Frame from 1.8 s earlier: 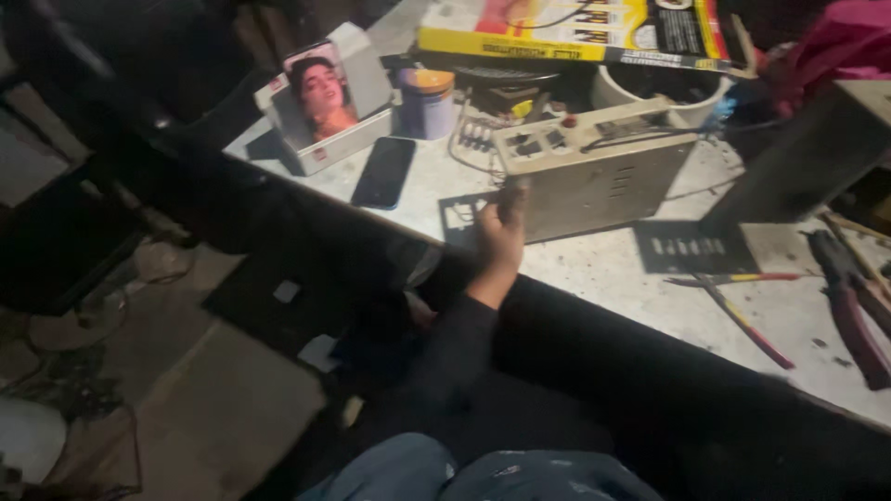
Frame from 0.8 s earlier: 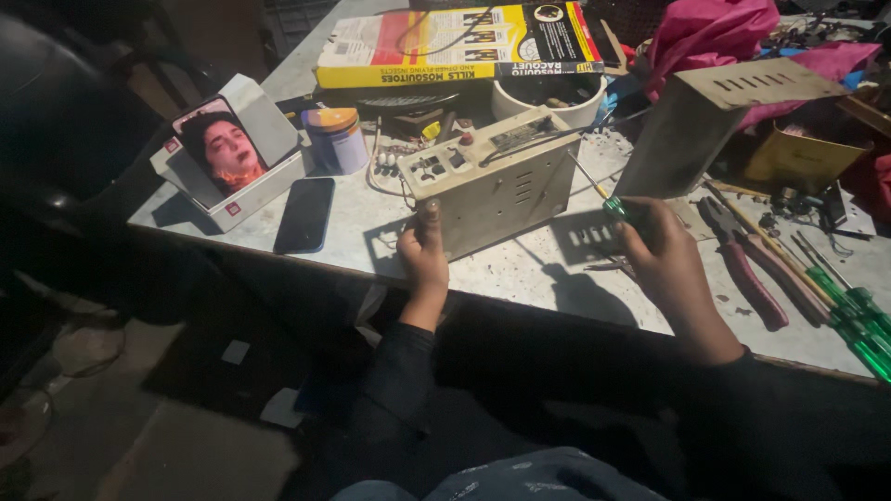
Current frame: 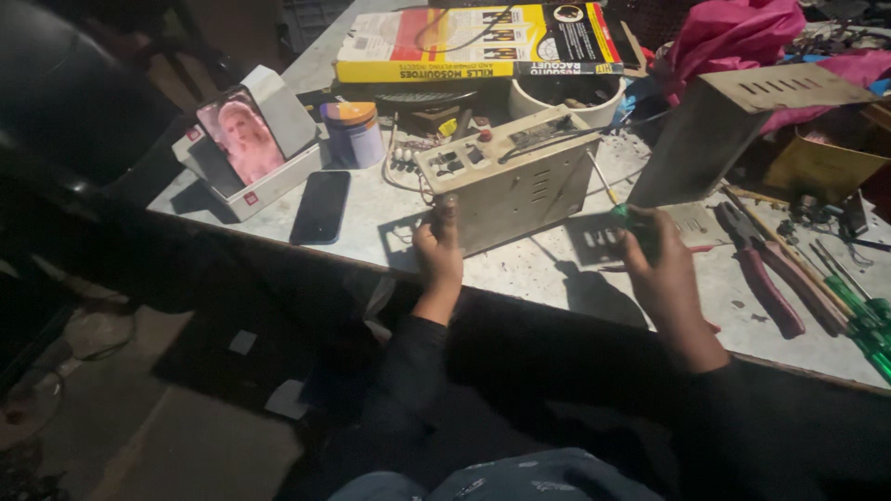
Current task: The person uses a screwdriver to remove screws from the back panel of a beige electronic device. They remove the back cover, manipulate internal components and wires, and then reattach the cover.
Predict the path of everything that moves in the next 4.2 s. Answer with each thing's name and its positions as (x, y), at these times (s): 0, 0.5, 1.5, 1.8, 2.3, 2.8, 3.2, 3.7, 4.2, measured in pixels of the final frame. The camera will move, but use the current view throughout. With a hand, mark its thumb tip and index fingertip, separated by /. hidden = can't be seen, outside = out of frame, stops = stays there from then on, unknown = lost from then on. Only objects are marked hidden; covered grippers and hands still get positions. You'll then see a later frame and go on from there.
green-handled screwdriver: (620, 210) (637, 177) (634, 171) (632, 177) (626, 180) (624, 173) (621, 173) (614, 176) (610, 183)
left hand: (452, 209)/(454, 224) (458, 209)/(456, 214) (455, 205)/(457, 218) (454, 204)/(456, 210) (454, 202)/(457, 217) (452, 201)/(456, 204) (451, 202)/(449, 209) stops
right hand: (625, 235)/(635, 211) (646, 213)/(651, 180) (649, 202)/(642, 173) (641, 197)/(643, 182) (635, 195)/(637, 175) (633, 190)/(633, 175) (628, 196)/(630, 180) (623, 198)/(626, 189) (619, 200)/(617, 182)

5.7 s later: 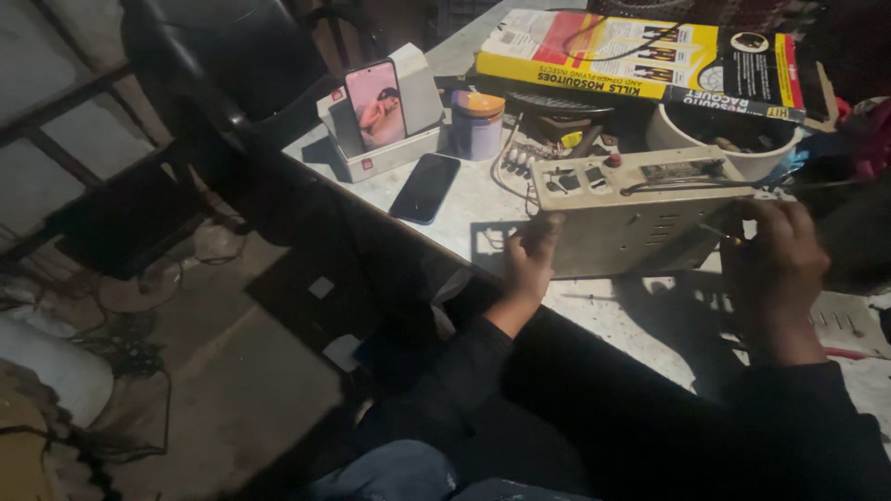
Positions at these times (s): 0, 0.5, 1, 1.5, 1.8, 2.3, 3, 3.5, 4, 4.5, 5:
beige metal electronic device: (638, 213) (630, 212) (626, 212) (625, 211) (625, 212) (623, 215) stops
green-handled screwdriver: (738, 242) (740, 238) (725, 241) (722, 244) (717, 247) (723, 249) (715, 253) (719, 252) (718, 250) (715, 250) (725, 247)
left hand: (557, 226)/(554, 236) (552, 226)/(544, 227) (546, 224)/(547, 226) (544, 226)/(547, 230) (545, 227)/(546, 230) (543, 230)/(543, 231) (542, 227)/(545, 236) (543, 226)/(546, 229) (539, 226)/(540, 232) stops
right hand: (739, 228)/(745, 216) (713, 226)/(742, 212) (713, 224)/(728, 220) (701, 227)/(727, 222) (699, 236)/(726, 226) (709, 229)/(731, 232) (708, 230)/(729, 228) (714, 226)/(727, 228) (709, 225)/(723, 229) (710, 226)/(724, 223) (716, 219)/(732, 218)

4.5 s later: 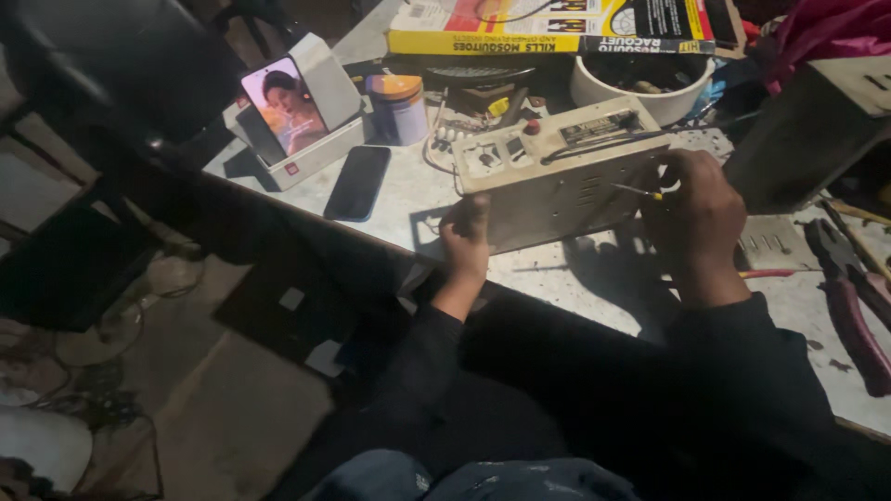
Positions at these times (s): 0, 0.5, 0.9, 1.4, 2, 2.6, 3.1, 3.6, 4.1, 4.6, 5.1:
green-handled screwdriver: (659, 196) (666, 193) (666, 187) (668, 189) (672, 186) (673, 186) (675, 187) (677, 187) (676, 188) stops
left hand: (483, 205)/(483, 204) (485, 203)/(489, 202) (490, 200)/(494, 202) (493, 200)/(498, 198) (496, 199)/(499, 197) (494, 201)/(501, 207) stops
right hand: (650, 173)/(662, 168) (655, 165)/(669, 162) (655, 167)/(668, 157) (663, 168)/(671, 161) (664, 168)/(677, 167) (663, 163)/(677, 168) (660, 166)/(677, 169) (666, 169)/(681, 166) stops

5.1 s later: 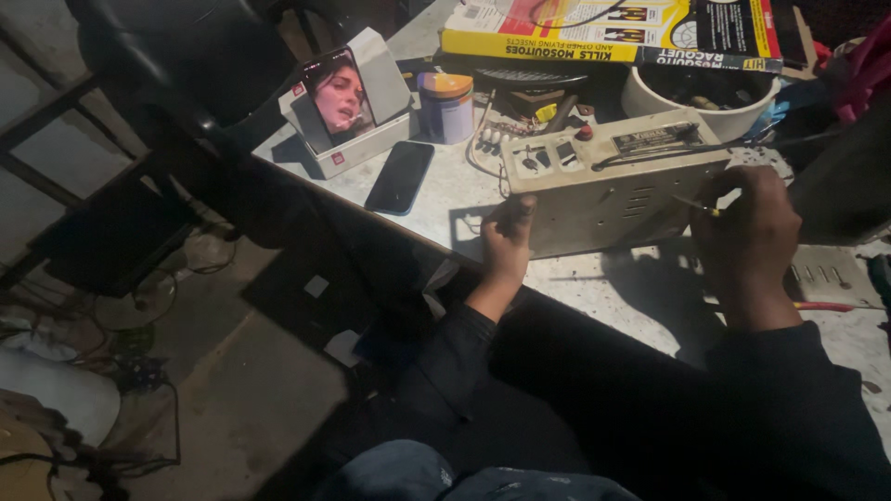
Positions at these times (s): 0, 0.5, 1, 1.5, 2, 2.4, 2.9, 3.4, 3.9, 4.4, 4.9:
beige metal electronic device: (614, 185) (603, 185) (598, 189) (588, 189) (588, 191) (587, 190) (584, 190) (585, 189) (590, 189) (582, 189) (579, 188)
green-handled screwdriver: (717, 213) (761, 210) (699, 237) (630, 267) (613, 250) (619, 252) (615, 255) (614, 251) (615, 250) (618, 236) (610, 230)
left hand: (530, 204)/(534, 210) (525, 208)/(527, 204) (519, 208)/(519, 221) (513, 210)/(519, 211) (516, 210)/(515, 218) (514, 212)/(518, 212) (516, 209)/(521, 221) (517, 212)/(520, 220) (518, 212)/(522, 211) (537, 223)/(532, 213) (539, 219)/(529, 216)
right hand: (697, 195)/(727, 191) (744, 204)/(775, 188) (712, 264)/(754, 240) (626, 296)/(633, 254) (604, 274)/(612, 239) (612, 270)/(617, 242) (610, 270)/(614, 241) (609, 266)/(617, 237) (608, 265)/(613, 234) (616, 256)/(621, 228) (628, 277)/(617, 222)

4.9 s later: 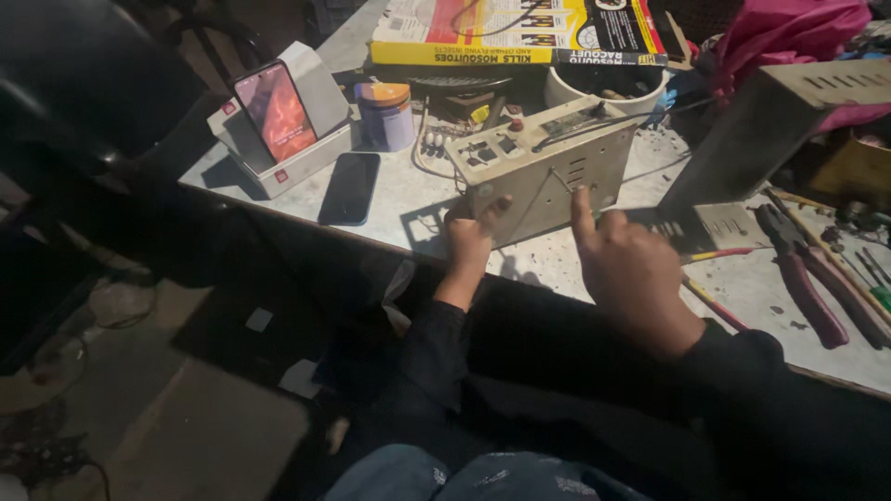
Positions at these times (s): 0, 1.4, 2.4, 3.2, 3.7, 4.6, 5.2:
green-handled screwdriver: (578, 198) (630, 238) (631, 233) (623, 230) (619, 234) (627, 222) (613, 206)
left hand: (509, 200)/(496, 200) (500, 203)/(476, 239) (501, 201)/(481, 236) (500, 202)/(474, 237) (500, 201)/(490, 222) (505, 207)/(498, 204) (502, 204)/(495, 217)
right hand: (599, 237)/(583, 190) (631, 253)/(630, 232) (631, 260)/(636, 225) (623, 252)/(625, 216) (614, 244)/(620, 225) (623, 230)/(625, 212) (630, 241)/(620, 206)

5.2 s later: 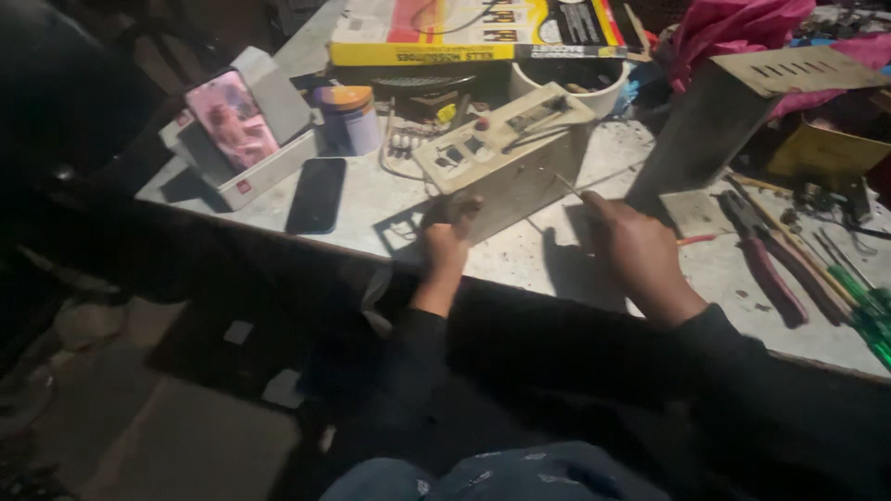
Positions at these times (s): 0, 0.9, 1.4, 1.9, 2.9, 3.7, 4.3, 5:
beige metal electronic device: (501, 161) (526, 169) (536, 160) (523, 155) (523, 147) (515, 148) stops
green-handled screwdriver: (586, 200) (592, 222) (595, 223) (597, 213) (589, 200) (581, 210) stops
left hand: (478, 204)/(472, 216) (496, 207)/(432, 189) (560, 189)/(548, 102) (547, 158)/(522, 93) (541, 158)/(518, 90) (531, 153)/(506, 88) (530, 161)/(509, 93) (527, 162)/(508, 91)
right hand: (604, 234)/(593, 200) (594, 244)/(598, 215) (598, 247)/(604, 218) (596, 228)/(597, 204) (596, 213)/(590, 190) (576, 228)/(582, 198) (590, 226)/(585, 212) (592, 222)/(585, 210)

